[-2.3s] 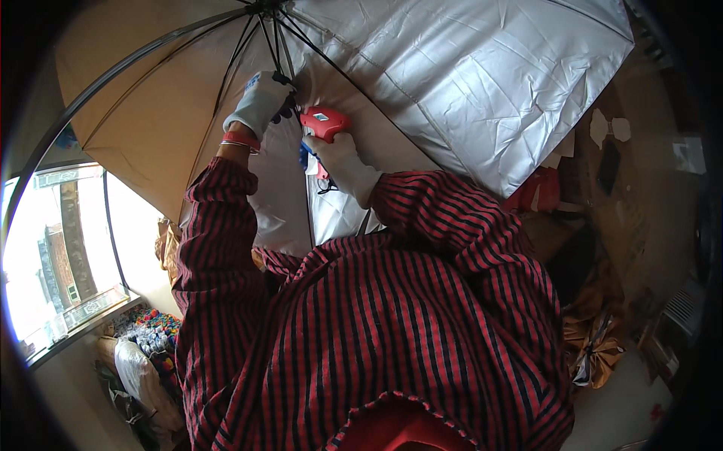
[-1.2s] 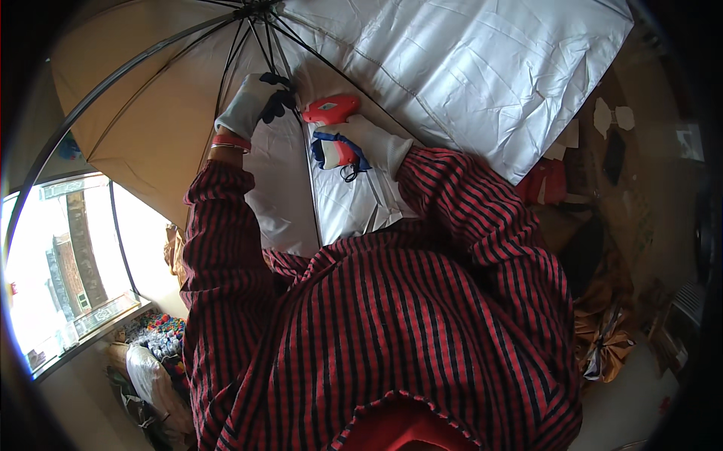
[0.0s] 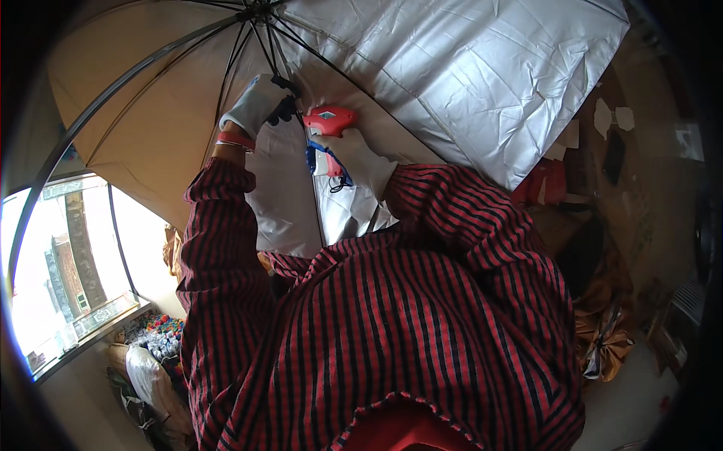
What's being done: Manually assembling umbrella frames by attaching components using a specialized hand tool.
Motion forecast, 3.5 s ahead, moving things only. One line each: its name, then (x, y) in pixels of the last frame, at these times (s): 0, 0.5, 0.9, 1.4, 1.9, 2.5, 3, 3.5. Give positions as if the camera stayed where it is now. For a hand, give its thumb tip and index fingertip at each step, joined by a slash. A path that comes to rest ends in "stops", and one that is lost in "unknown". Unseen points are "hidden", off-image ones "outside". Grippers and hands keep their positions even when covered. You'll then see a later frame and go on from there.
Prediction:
red tagging gun: (329, 124) (333, 123) (334, 119) (335, 118) (352, 92) (344, 106) (335, 121) (339, 110)
left hand: (292, 91)/(298, 97) (291, 93)/(301, 97) (289, 90)/(301, 93) (300, 90)/(310, 93) (242, 70)/(215, 65) (300, 79)/(299, 88) stops
right hand: (314, 135)/(318, 136) (317, 132)/(312, 138) (325, 128)/(316, 135) (322, 124)/(319, 128) (335, 109)/(334, 110) (329, 120)/(333, 125) (319, 133)/(321, 138) (330, 121)/(335, 121)

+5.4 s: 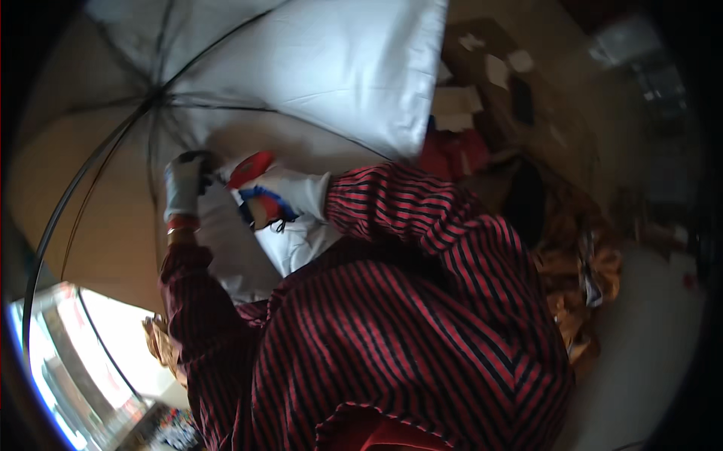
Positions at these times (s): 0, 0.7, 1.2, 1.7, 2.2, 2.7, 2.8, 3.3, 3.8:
red tagging gun: (252, 173) (426, 134) hidden hidden hidden hidden hidden hidden hidden
tan umbrella with silver lining: (209, 118) (208, 134) (187, 121) (53, 198) hidden hidden hidden hidden (97, 301)
left hand: (202, 153)/(207, 155) (120, 144)/(142, 132) (139, 122)/(158, 124) (20, 199)/(26, 186) unknown
right hand: (245, 199)/(243, 196) (421, 142)/(427, 136) (415, 173)/(424, 151) (416, 130)/(426, 122) (148, 430)/(178, 446) (189, 342)/(175, 327) (197, 352)/(183, 338) (158, 347)/(165, 340) (175, 266)/(183, 263)

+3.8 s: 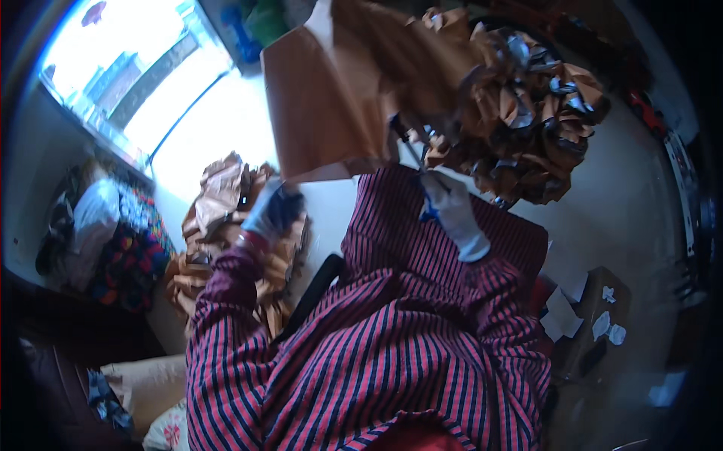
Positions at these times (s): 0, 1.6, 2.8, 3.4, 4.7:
tan umbrella with silver lining: hidden (469, 65) (449, 38) (441, 118) (315, 70)
left hand: (305, 195)/(311, 188) (367, 51)/(350, 30) outside outside (358, 165)/(384, 155)
right hand: (423, 180)/(419, 185) (439, 197)/(445, 183) (463, 139)/(458, 130) (470, 151)/(459, 149) (365, 146)/(364, 137)

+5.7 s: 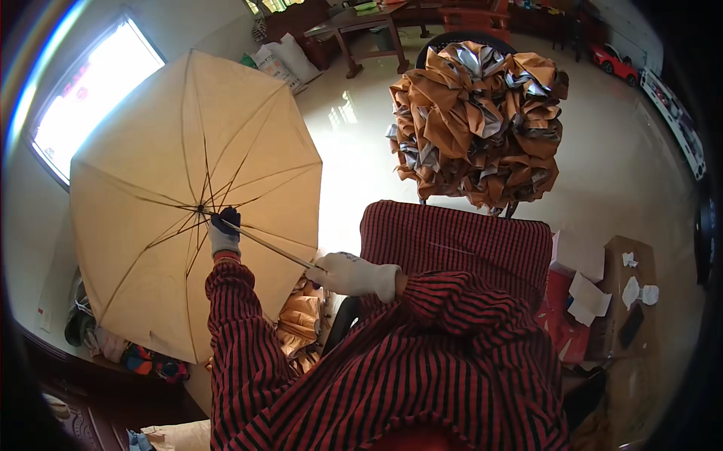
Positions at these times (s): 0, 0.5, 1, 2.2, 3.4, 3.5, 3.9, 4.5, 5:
red tagging gun: hidden hidden hidden hidden hidden hidden hidden (599, 316) (575, 340)
tan umbrella with silver lining: (198, 203) (165, 201) (200, 134) (438, 147) (444, 149) (442, 150) (437, 150) (444, 171) (438, 161)
left hand: (212, 212)/(221, 213) (179, 202)/(189, 197) (181, 127)/(183, 134) (407, 185)/(391, 167) (420, 214)/(411, 201) (420, 215)/(411, 203) (420, 219)/(412, 205) (420, 208)/(414, 199) (410, 203)/(402, 195)
right hand: (316, 280)/(319, 282) (308, 301)/(306, 299) (331, 249)/(332, 245) (472, 208)/(480, 187) (493, 196)/(494, 189) (497, 187)/(499, 178) (531, 130)/(530, 124) (676, 196)/(674, 190) (550, 322)/(562, 322)

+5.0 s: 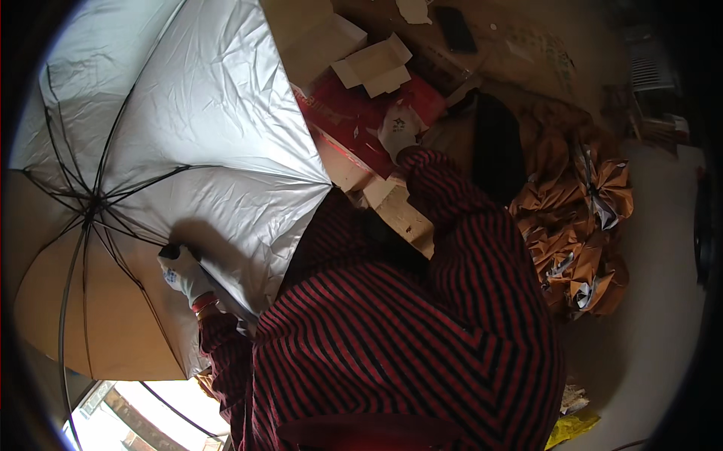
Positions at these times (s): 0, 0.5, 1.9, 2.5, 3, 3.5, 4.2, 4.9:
red tagging gun: (420, 110) (425, 103) (174, 192) (179, 209) (176, 201) (178, 196) (176, 194) (171, 195)
left hand: (183, 245)/(174, 249) (186, 245)/(176, 248) (173, 237)/(166, 230) (163, 235)/(161, 231) (161, 237)/(162, 232) (164, 232)/(165, 227) (162, 228)/(161, 228) (188, 241)/(168, 241)
right hand: (381, 126)/(391, 113) (413, 124)/(420, 111) (168, 210)/(179, 213) (170, 226)/(175, 226) (171, 217)/(170, 218) (189, 228)/(173, 219) (167, 212)/(172, 217) (169, 213)/(168, 206)

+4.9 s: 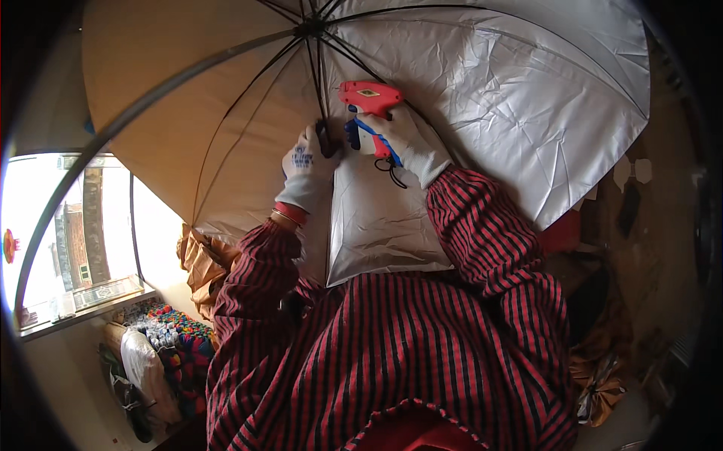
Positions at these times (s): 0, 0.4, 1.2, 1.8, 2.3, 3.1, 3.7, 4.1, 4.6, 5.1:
tan umbrella with silver lining: (339, 79) (353, 73) (355, 76) (351, 75) (342, 71) (342, 74) (357, 72) (355, 75) (352, 72) (353, 70)
left hand: (337, 147)/(316, 128) (324, 113)/(320, 103) (320, 114)/(324, 111) (320, 114)/(322, 109) (317, 115)/(315, 110) (338, 141)/(316, 122) (336, 111)/(333, 106) (331, 114)/(331, 109) (330, 117)/(334, 113) (338, 117)/(338, 114)
right hand: (361, 115)/(359, 107) (352, 111)/(351, 120) (358, 117)/(346, 116) (343, 110)/(334, 120) (355, 109)/(342, 115) (368, 110)/(362, 104) (357, 114)/(354, 116) (355, 118)/(354, 115) (367, 117)/(348, 108) (351, 103)/(349, 114)

